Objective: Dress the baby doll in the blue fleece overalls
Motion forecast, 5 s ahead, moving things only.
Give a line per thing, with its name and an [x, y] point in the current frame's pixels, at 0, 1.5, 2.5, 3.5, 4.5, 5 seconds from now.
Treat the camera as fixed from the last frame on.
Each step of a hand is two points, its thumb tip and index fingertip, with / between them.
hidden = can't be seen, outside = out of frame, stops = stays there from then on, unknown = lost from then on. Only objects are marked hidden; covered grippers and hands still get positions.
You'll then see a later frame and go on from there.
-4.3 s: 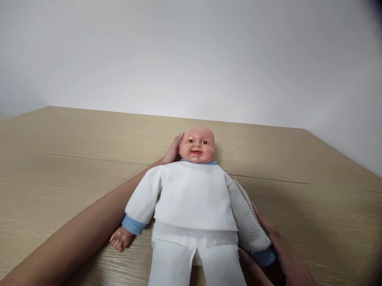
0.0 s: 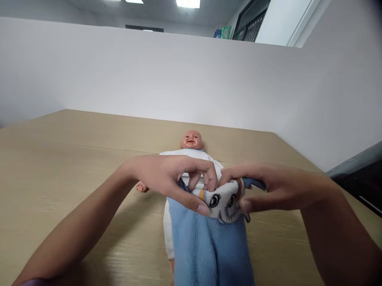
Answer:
blue fleece overalls: [212, 237] [210, 187] [200, 189] [210, 175] [205, 239] [196, 246]
left hand: [203, 225]/[208, 196] [200, 155]/[202, 150] [209, 154]/[206, 153] [192, 178]/[185, 173] [195, 236]/[194, 219] [187, 236]/[188, 228]

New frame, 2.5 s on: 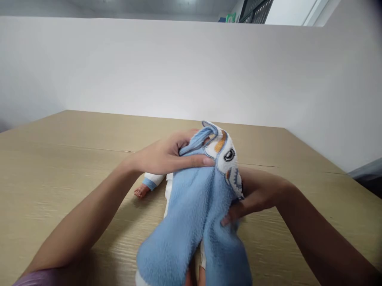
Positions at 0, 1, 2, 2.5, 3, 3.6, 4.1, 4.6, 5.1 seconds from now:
blue fleece overalls: [202, 208] [214, 192] [209, 277] [199, 273] [195, 224] [190, 267] [194, 260] [188, 217] [192, 218]
left hand: [212, 166]/[209, 161] [190, 199]/[183, 190] [195, 280]/[195, 246] [188, 262]/[189, 248] unknown
right hand: [233, 229]/[209, 201] [246, 229]/[207, 209] [206, 270]/[201, 246] [200, 267]/[197, 253] [195, 223]/[197, 218] [188, 267]/[185, 244] [187, 260]/[181, 226] [189, 229]/[188, 202] [211, 214]/[203, 191]

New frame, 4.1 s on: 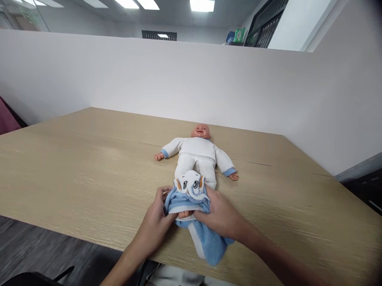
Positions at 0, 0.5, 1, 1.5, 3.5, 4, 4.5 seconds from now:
blue fleece overalls: [197, 213] [194, 186] [197, 188] [202, 200] [211, 194] [212, 188] [210, 186]
left hand: [182, 207]/[176, 191] [176, 180]/[178, 168] [175, 190]/[181, 169] [178, 177]/[176, 178] [216, 185]/[220, 188] [213, 183]/[220, 184] [211, 190]/[224, 179]
right hand: [193, 212]/[188, 193] [194, 193]/[194, 179] [211, 185]/[206, 173] [218, 185]/[209, 175] [228, 198]/[211, 187] [233, 190]/[217, 189] unknown

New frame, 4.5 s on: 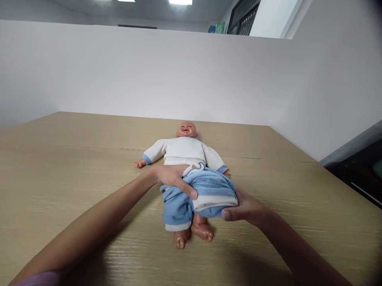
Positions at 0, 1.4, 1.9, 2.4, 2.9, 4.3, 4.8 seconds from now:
blue fleece overalls: [198, 195] [194, 216] [194, 223] [193, 221] [189, 202] [178, 192] [181, 189]
left hand: [198, 202]/[214, 183] [195, 215]/[202, 200] [190, 230]/[198, 198] [188, 229]/[193, 198] [190, 210]/[190, 201] [171, 158]/[170, 160] [171, 155]/[171, 162]

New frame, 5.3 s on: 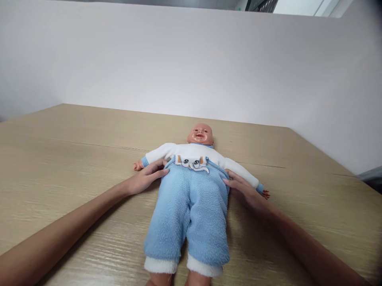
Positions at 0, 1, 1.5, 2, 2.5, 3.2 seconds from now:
blue fleece overalls: [190, 205] [192, 201] [195, 202] [197, 211] [193, 213] [189, 208]
left hand: [171, 168]/[170, 172] [171, 175]/[167, 178] [176, 175]/[177, 175] [167, 172]/[164, 174] [166, 168]/[165, 175] [167, 174]/[166, 174]
right hand: [223, 177]/[215, 172] [221, 182]/[216, 183] unknown

